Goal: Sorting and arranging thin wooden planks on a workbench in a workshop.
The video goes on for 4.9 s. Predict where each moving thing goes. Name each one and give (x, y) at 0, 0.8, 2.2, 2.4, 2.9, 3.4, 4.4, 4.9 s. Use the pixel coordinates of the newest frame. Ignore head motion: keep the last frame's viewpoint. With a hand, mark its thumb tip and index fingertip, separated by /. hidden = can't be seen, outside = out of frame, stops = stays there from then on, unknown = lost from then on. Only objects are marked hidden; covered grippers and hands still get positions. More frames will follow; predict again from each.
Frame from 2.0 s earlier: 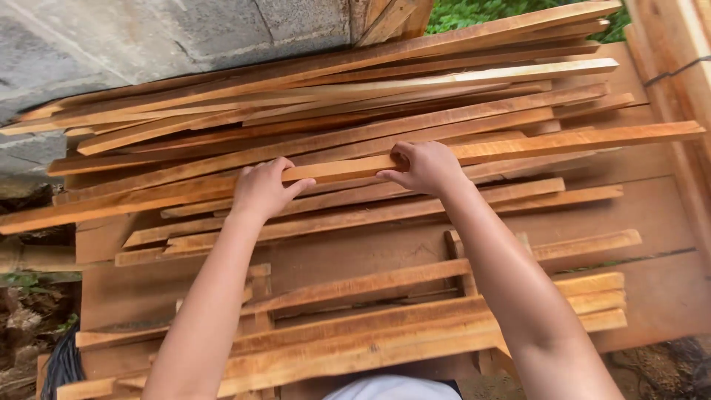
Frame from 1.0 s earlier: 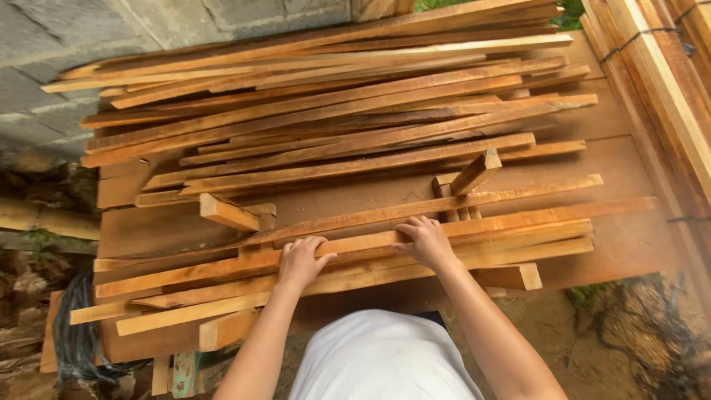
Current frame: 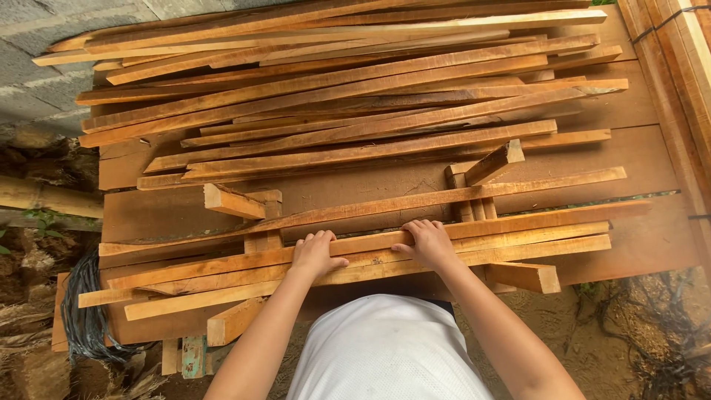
orange wooden plank: (372, 242) (374, 241) (371, 242) (371, 242) (373, 242) (372, 241) (373, 240) (375, 222)
left hand: (345, 263)/(332, 243) (344, 263)/(331, 240) (341, 288)/(330, 241) (342, 288)/(330, 241) (342, 286)/(331, 236) (342, 287)/(332, 238) (359, 259)/(333, 243) (356, 151)/(346, 156)
right hand: (395, 247)/(403, 230) (387, 245)/(392, 232) (386, 242)/(388, 233) (386, 242)/(388, 234) (385, 243)/(389, 235) (384, 242)/(387, 233) (370, 251)/(389, 237) (366, 126)/(371, 119)

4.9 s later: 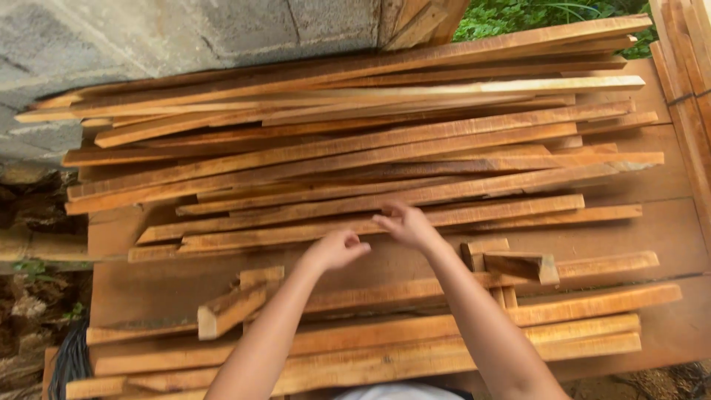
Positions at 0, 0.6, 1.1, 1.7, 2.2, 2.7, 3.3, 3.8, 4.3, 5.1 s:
long dark-faced wooden plank: hidden hidden hidden hidden hidden hidden hidden hidden (342, 65) (348, 78)
long pale pointed plank: (333, 98) (333, 98) (353, 107) (353, 123) (350, 147) (347, 174) stops
long brown saw-marked plank: (355, 69) (364, 84) (358, 96) (358, 117) (378, 165) (400, 195) stops
orange-brown pointed plank: hidden hidden hidden (343, 46) (343, 46) (338, 84) (340, 90) (339, 97) (344, 127) (345, 144)
reddish-brown tapered plank: hidden hidden hidden hidden (355, 154) (370, 148) stops
left hand: (366, 248)/(354, 245) (307, 122)/(299, 84) (303, 114)/(303, 83) (306, 126)/(306, 98) (341, 120)/(327, 88) (326, 109)/(313, 81) (334, 107)/(323, 82) (332, 113)/(327, 88) (340, 130)/(333, 115) (313, 99)/(304, 97)
right hand: (378, 221)/(383, 207) (385, 117)/(385, 71) (383, 111)/(383, 75) (382, 127)/(385, 98) (383, 138)/(390, 118) (353, 103)/(354, 69) (350, 106)/(354, 75) (359, 111)/(355, 86) (363, 141)/(373, 125) (398, 85)/(413, 77)

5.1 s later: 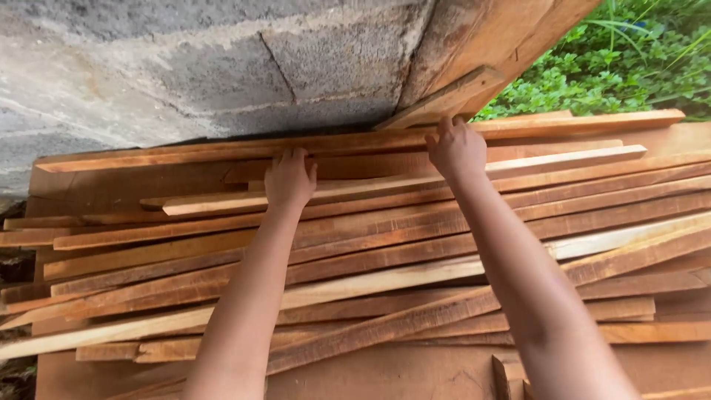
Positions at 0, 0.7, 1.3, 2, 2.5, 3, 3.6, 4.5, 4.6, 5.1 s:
long dark-faced wooden plank: (361, 142) (390, 218) outside outside outside outside outside outside stops
left hand: (316, 167)/(305, 162) (322, 227)/(314, 213) outside outside outside outside outside (354, 359)/(343, 334) (348, 321)/(336, 297) (332, 293)/(323, 280)
right hand: (426, 148)/(446, 137) (466, 236)/(488, 212) outside outside outside outside outside (429, 368)/(439, 343) (428, 325)/(440, 300) (442, 266)/(451, 246)

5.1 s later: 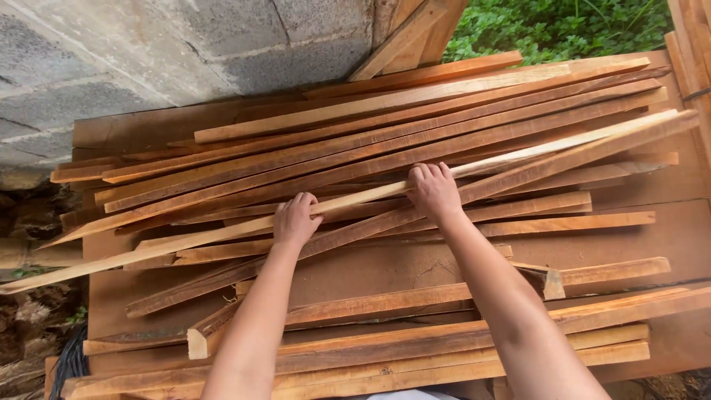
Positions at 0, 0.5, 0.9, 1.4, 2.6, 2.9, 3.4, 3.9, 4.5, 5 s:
orange wooden plank: (388, 359) (388, 359) (388, 359) (388, 359) (388, 359) (388, 359) (388, 359) (388, 359) (376, 344) (378, 340)
long pale pointed plank: (355, 198) (385, 258) outside (379, 395) (383, 395) (384, 397) outside outside stops
left hand: (322, 216)/(314, 206) (326, 281)/(310, 256) outside/(360, 398) (357, 397)/(359, 371) (353, 394)/(351, 376) (351, 396)/(350, 374) outside/(355, 386) (368, 399)/(359, 373) (366, 374)/(344, 338) (357, 358)/(347, 335)
right hand: (412, 194)/(417, 176) (429, 264)/(445, 222) (450, 391)/(468, 364) (421, 393)/(428, 379) (419, 395)/(421, 377) (420, 393)/(421, 374) (407, 396)/(416, 381) (395, 393)/(400, 363) (397, 369)/(408, 337) (403, 351)/(412, 327)

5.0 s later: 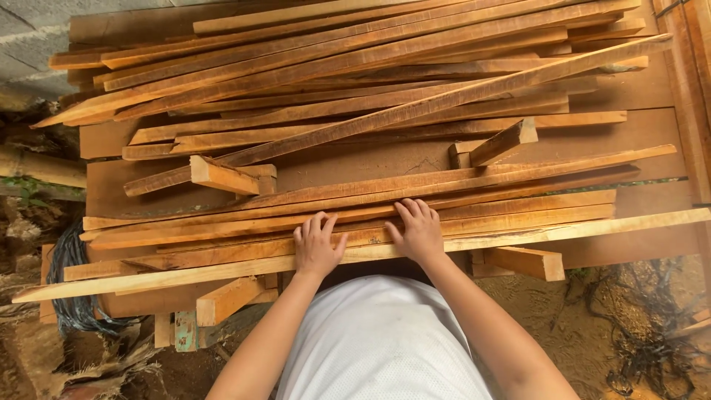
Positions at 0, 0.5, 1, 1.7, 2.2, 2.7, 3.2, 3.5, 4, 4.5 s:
orange wooden plank: (364, 213) (366, 215) (378, 222) (371, 228) stops
long dark-faced wooden plank: (378, 197) (378, 197) (378, 197) (378, 197) (378, 197) (378, 197) (378, 197) (378, 197) (377, 211) (376, 212)
left hand: (345, 233)/(336, 215) (334, 228)/(332, 217) (338, 232)/(329, 219) (337, 228)/(327, 225) (336, 219)/(321, 232) (332, 248)/(324, 230) (333, 267)/(330, 248) (338, 256)/(334, 240) (332, 225)/(320, 220) (332, 229)/(317, 213)
right hand: (387, 223)/(397, 203) (399, 215)/(400, 206) (397, 227)/(400, 212) (387, 223)/(406, 221) (374, 220)/(406, 222) (382, 243)/(388, 218) (392, 261)/(390, 241) (396, 251)/(396, 232) (395, 215)/(407, 208) (389, 218)/(403, 203)

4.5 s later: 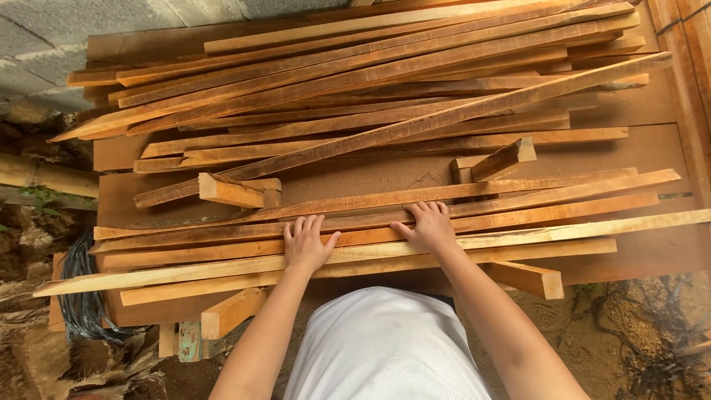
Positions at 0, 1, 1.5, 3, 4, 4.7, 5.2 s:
long dark-faced wooden plank: (380, 219) (378, 231) (376, 229) (383, 232) stops
thin warped orange plank: (369, 201) (369, 201) (369, 201) (373, 263) (379, 265) (371, 263) (375, 269)
left hand: (335, 235)/(321, 218) (334, 233)/(331, 230) (346, 262)/(332, 227) (338, 278)/(337, 266) (347, 278)/(344, 254) (354, 272)/(347, 230) (347, 278)/(348, 261)
right hand: (393, 225)/(406, 210) (402, 229)/(405, 219) (394, 260)/(400, 220) (408, 269)/(410, 257) (407, 271)/(408, 253) (397, 267)/(399, 224) (403, 276)/(399, 251)

